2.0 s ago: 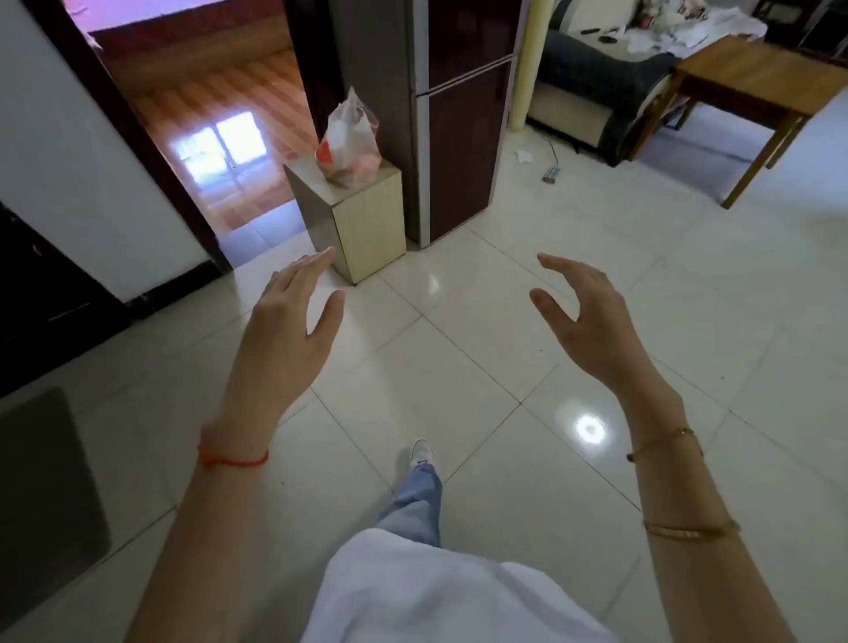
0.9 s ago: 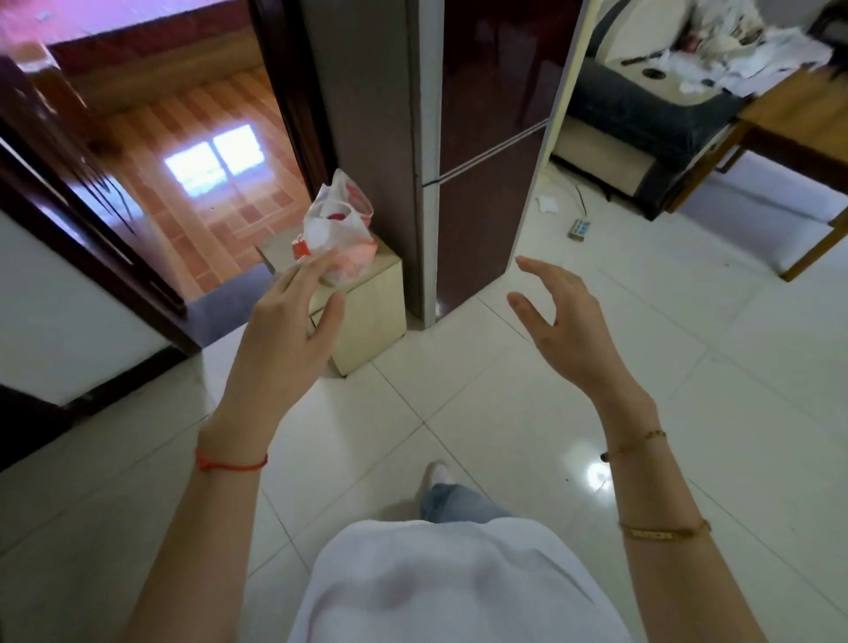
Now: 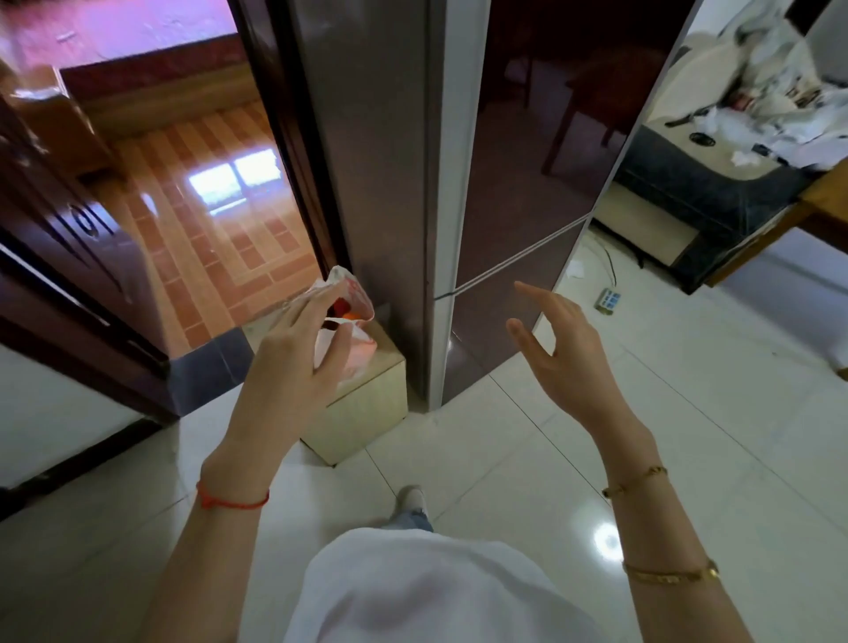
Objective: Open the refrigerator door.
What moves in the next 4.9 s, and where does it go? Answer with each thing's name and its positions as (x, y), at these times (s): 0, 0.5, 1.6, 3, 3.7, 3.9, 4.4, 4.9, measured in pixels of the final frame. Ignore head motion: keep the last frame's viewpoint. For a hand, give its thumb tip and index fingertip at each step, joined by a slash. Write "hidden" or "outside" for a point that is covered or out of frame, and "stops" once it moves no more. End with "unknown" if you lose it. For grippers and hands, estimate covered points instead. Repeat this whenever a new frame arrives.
maroon upper refrigerator door: (559, 126) (559, 126) (588, 46) (731, 99) (802, 81) (834, 61) outside outside
left hand: (354, 326)/(342, 292) (368, 261)/(358, 237) (445, 162)/(433, 145) (609, 123)/(618, 72) (793, 170)/(833, 110) (847, 183)/outside outside outside
right hand: (509, 321)/(518, 285) (487, 261)/(496, 235) outside (748, 94)/outside outside outside outside outside

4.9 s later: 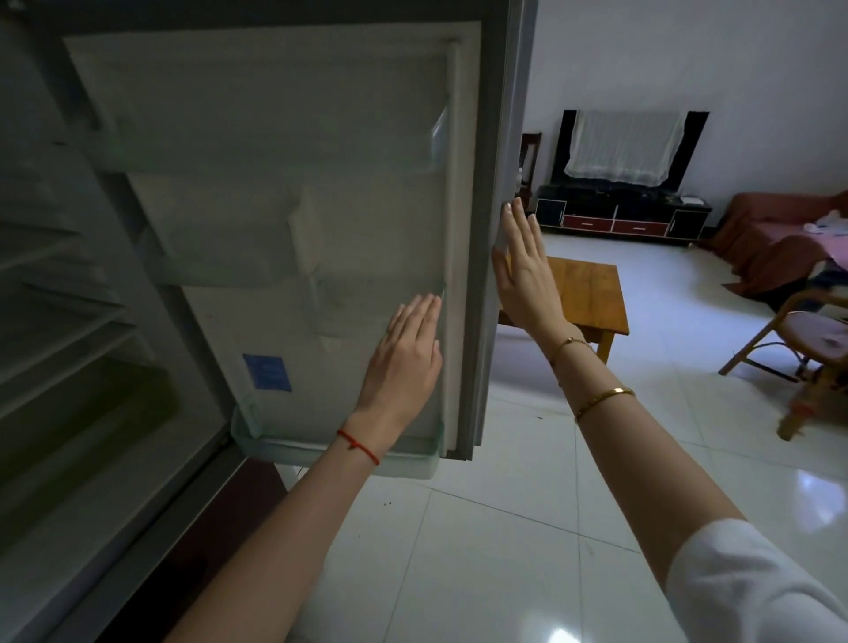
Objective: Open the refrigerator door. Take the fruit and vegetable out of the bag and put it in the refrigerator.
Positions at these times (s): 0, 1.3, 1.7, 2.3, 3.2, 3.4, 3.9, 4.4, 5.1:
maroon upper refrigerator door: (318, 239) (342, 200) (348, 204) (309, 350) stops
left hand: (431, 338)/(431, 295) (450, 246)/(439, 220) (441, 252)/(427, 226) (396, 339)/(364, 319) outside outside outside outside outside
right hand: (497, 250)/(512, 209) (457, 181)/(451, 155) (456, 188)/(453, 165) (433, 274)/(419, 247) (258, 502)/(225, 485) (156, 597)/(117, 579) outside outside outside

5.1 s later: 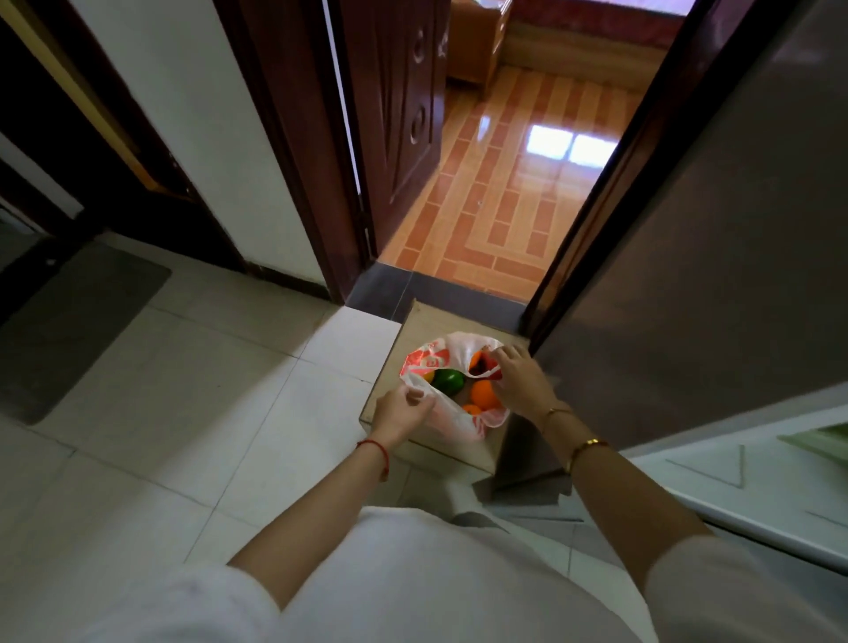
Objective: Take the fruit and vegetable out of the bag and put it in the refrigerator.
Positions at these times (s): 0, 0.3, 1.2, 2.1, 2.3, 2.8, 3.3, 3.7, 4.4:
white and red plastic bag of produce: (454, 387) (456, 386) (464, 380) (435, 510) (442, 562) outside outside outside (825, 549)
small orange: (485, 392) (485, 392) (469, 349) (477, 533) (486, 611) outside outside outside outside
orange: (472, 411) (472, 411) (480, 385) (423, 618) outside outside outside outside outside
orange: hidden hidden hidden (392, 584) outside outside outside outside outside
yellow apple: hidden hidden (434, 360) (405, 519) (407, 593) outside outside outside outside
left hand: (433, 395)/(424, 395) (445, 389)/(438, 392) (444, 363)/(436, 349) (400, 497)/(402, 458) (398, 566)/(404, 515) outside outside outside outside
right hand: (493, 380)/(489, 352) (488, 373)/(480, 360) (491, 330)/(493, 331) (517, 507)/(509, 481) (548, 606)/(532, 575) outside outside outside outside

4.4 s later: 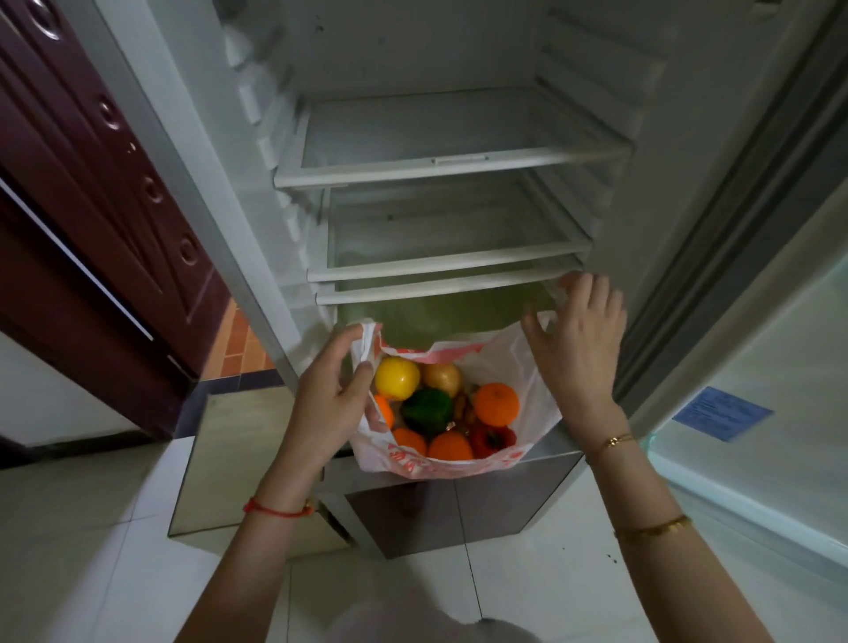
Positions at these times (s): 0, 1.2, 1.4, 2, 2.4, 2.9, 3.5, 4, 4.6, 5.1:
white and red plastic bag of produce: (453, 404) (476, 396) (478, 399) (470, 403) (464, 400) (469, 404) (470, 407) (475, 405) (474, 402) (465, 403)
small orange: (496, 404) (494, 410) (470, 381) (372, 106) (330, 127) stops
orange: (449, 448) (457, 444) (457, 444) (457, 444) (457, 444) (457, 444) (446, 458) (445, 400) (464, 189) (406, 115)
left hand: (370, 362)/(380, 325) (394, 368)/(395, 329) (390, 368)/(391, 329) (387, 356)/(385, 317) (383, 351)/(385, 313) (380, 370)/(379, 332) (394, 391)/(397, 351) (385, 378)/(387, 340) (385, 348)/(391, 313) (384, 337)/(382, 301)
right hand: (535, 304)/(562, 293) (499, 414)/(484, 379) (473, 402)/(467, 350) (362, 129)/(384, 78) (327, 149)/(357, 76) (421, 325)/(434, 330) (446, 443)/(449, 428) (445, 411)/(438, 369) (456, 232)/(482, 164) (388, 157)/(424, 82)

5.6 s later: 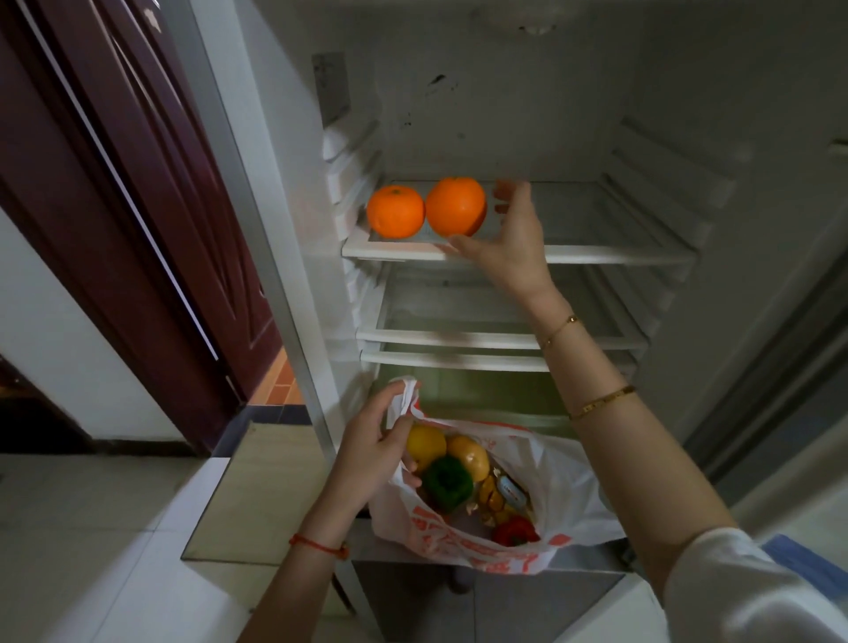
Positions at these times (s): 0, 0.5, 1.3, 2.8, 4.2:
white and red plastic bag of produce: (484, 493) (499, 500) (492, 496) stops
orange: (429, 530) (429, 530) (426, 529) (534, 309) (520, 208)
left hand: (410, 411)/(418, 377) (401, 442)/(409, 405) (394, 451)/(397, 413) (422, 418)/(432, 386) (410, 420)/(422, 386)
right hand: (446, 239)/(496, 186) (445, 490)/(444, 479) (433, 539)/(420, 509) (521, 337)/(552, 283) (486, 307)/(502, 307)

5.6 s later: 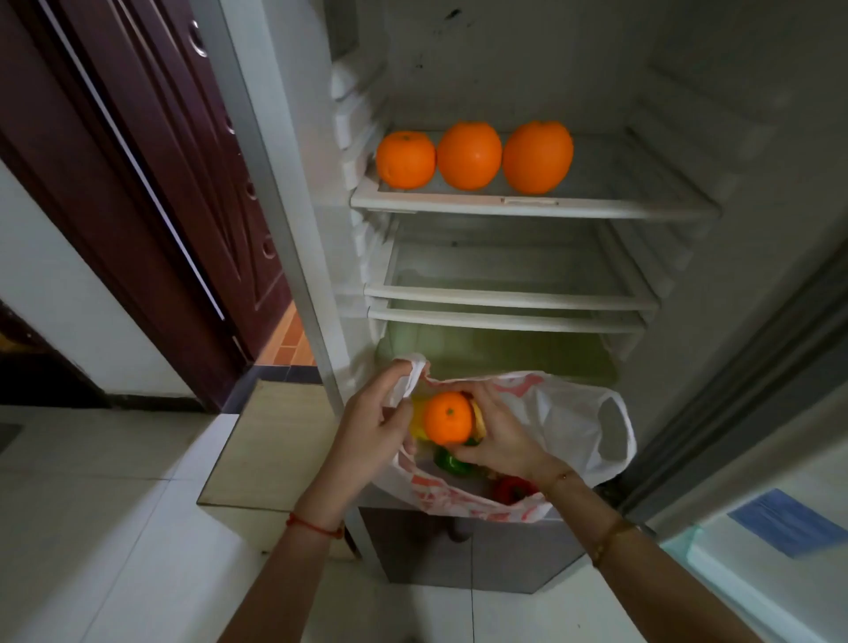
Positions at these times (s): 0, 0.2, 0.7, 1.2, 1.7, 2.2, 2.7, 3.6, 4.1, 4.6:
white and red plastic bag of produce: (504, 444) (498, 454) (509, 445) (510, 442) (509, 443) (500, 438) (499, 429) (505, 448) (519, 448) (520, 447)
orange: (448, 418) (477, 393) (619, 179) (609, 160) stops
yellow apple: (420, 422) (420, 422) (420, 422) (420, 422) (420, 422) (425, 418) (423, 415) (530, 320) (702, 154) (685, 165)
left hand: (409, 399)/(420, 362) (424, 385)/(439, 354) (442, 368)/(449, 332) (440, 361)/(442, 325) (432, 366)/(434, 333) (411, 380)/(417, 343) (402, 381)/(409, 347) (437, 358)/(449, 328) (454, 359)/(459, 325) (455, 356)/(463, 322)
right hand: (446, 453)/(448, 388) (469, 422)/(484, 365) (604, 194)/(659, 159) (592, 161)/(641, 135) (585, 204)/(588, 224) (444, 436)/(450, 434) (404, 408)/(424, 413) (518, 352)/(551, 307) (664, 171)/(732, 152) (654, 181)/(729, 160)

